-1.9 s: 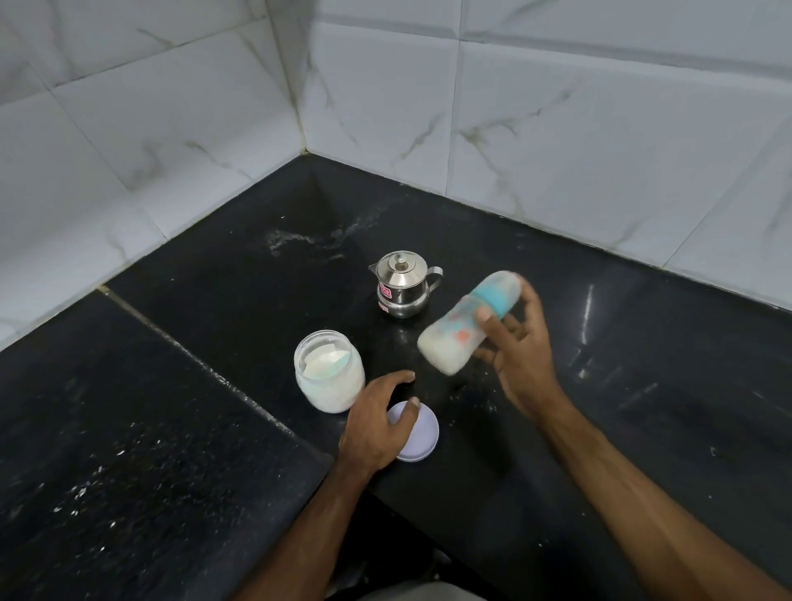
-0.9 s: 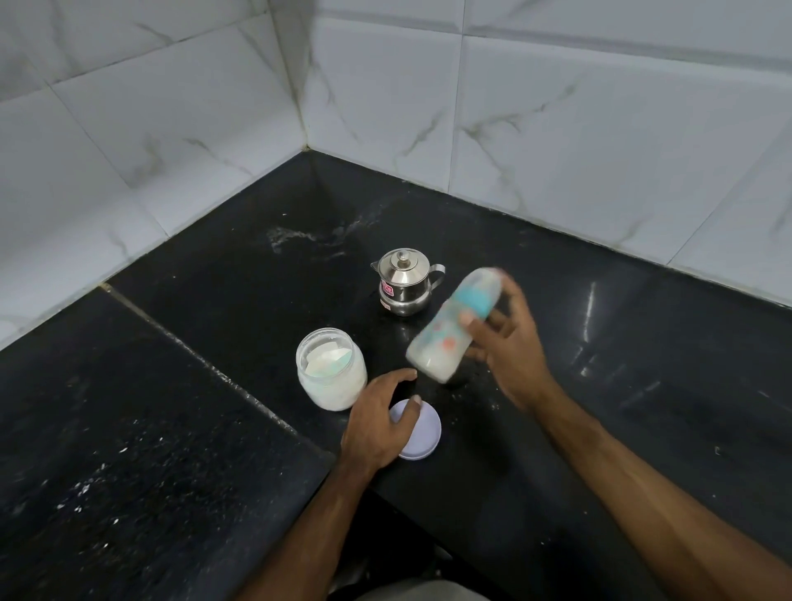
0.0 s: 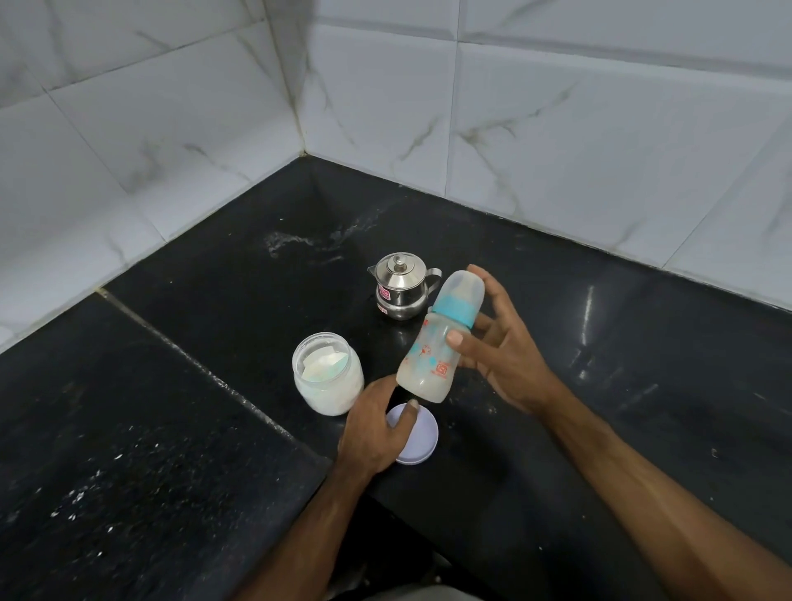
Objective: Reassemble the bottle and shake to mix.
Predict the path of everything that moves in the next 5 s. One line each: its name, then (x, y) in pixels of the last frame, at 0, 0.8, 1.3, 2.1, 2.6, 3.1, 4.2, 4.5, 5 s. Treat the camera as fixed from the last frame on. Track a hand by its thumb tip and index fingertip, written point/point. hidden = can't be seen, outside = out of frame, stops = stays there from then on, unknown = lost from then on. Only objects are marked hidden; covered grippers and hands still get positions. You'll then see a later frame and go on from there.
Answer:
baby bottle with teal collar: (441, 336) (432, 342) (423, 368) (425, 344) (448, 305) (429, 351) (446, 335) (429, 354) (445, 322)
right hand: (445, 337)/(463, 275) (438, 336)/(457, 277) (427, 369)/(434, 302) (428, 344)/(443, 281) (453, 299)/(476, 263) (435, 349)/(448, 288) (447, 328)/(470, 281) (431, 352)/(447, 295) (451, 316)/(471, 274)

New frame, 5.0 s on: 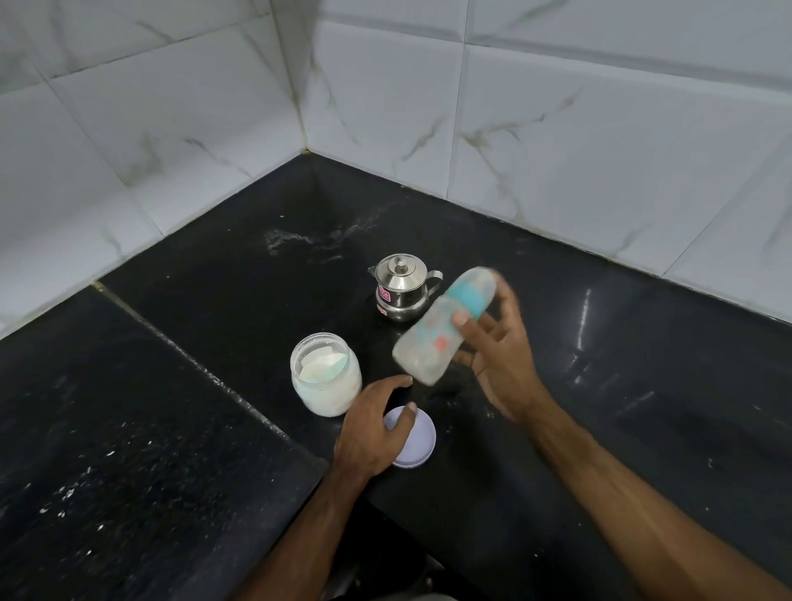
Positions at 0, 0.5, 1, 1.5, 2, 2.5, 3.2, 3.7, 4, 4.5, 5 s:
baby bottle with teal collar: (445, 326) (423, 369) (456, 327) (427, 368) (459, 323) (421, 379) (429, 367) (447, 339) (458, 329) (420, 393) (449, 351)
right hand: (452, 320)/(473, 278) (424, 369)/(440, 306) (461, 327)/(482, 283) (429, 368)/(442, 307) (465, 321)/(483, 282) (427, 379)/(433, 315) (434, 367)/(446, 308) (454, 335)/(473, 291) (465, 324)/(485, 286) (424, 389)/(435, 325) (456, 347)/(475, 298)

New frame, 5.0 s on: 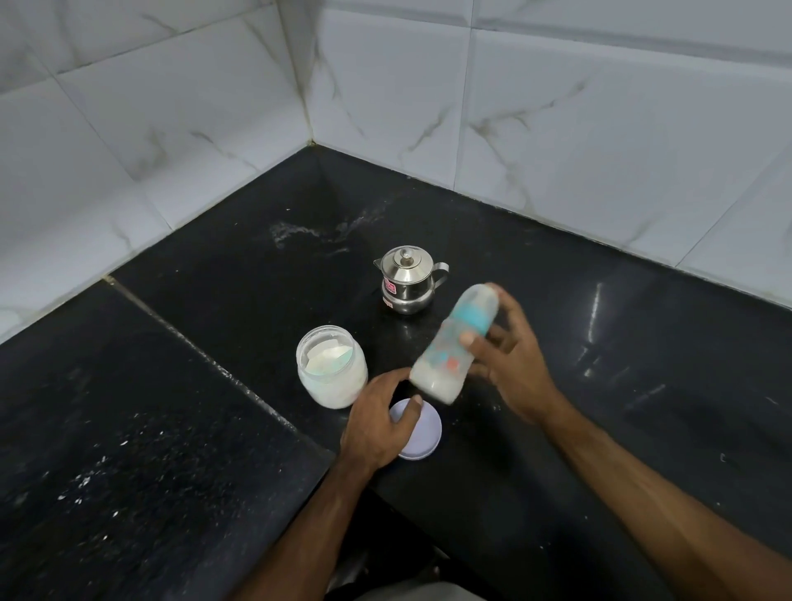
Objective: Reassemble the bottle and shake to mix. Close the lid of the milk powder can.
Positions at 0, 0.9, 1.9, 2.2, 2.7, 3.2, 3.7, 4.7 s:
baby bottle with teal collar: (454, 343) (433, 380) (447, 315) stops
round lavender jar lid: (416, 429) (416, 429) (416, 429) (416, 429) (407, 452) (385, 444) (298, 445) (164, 382)
left hand: (418, 398)/(416, 375) (418, 405)/(426, 381) (417, 395)/(414, 371) (417, 395)/(415, 371) (447, 444)/(427, 373) (417, 397)/(409, 373) (369, 391)/(389, 384) (351, 386)/(316, 335)
right hand: (462, 340)/(480, 290) (437, 372)/(451, 312) (438, 331)/(456, 268) (438, 336)/(458, 271) (453, 378)/(472, 338) (423, 422)/(430, 369) (383, 431)/(381, 356) (321, 379)/(298, 324)

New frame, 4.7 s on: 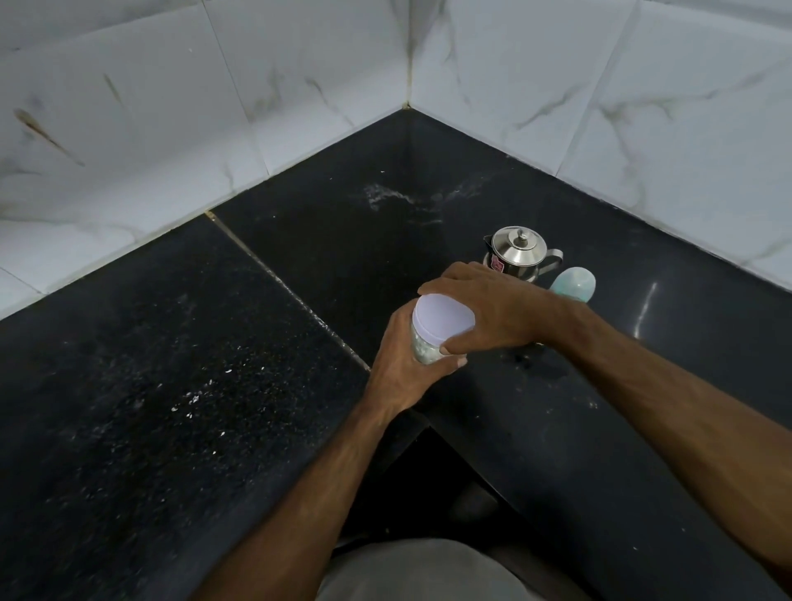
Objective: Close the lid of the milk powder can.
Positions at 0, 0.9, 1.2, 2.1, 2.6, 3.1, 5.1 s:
round lavender jar lid: (443, 320) (441, 320) (441, 324) (440, 320) (439, 321) (441, 320) (471, 292)
right hand: (440, 345)/(419, 287) (435, 345)/(416, 284) (439, 348)/(414, 290) (425, 341)/(421, 284) (424, 343)/(415, 278) (427, 340)/(419, 277) (439, 318)/(452, 258)

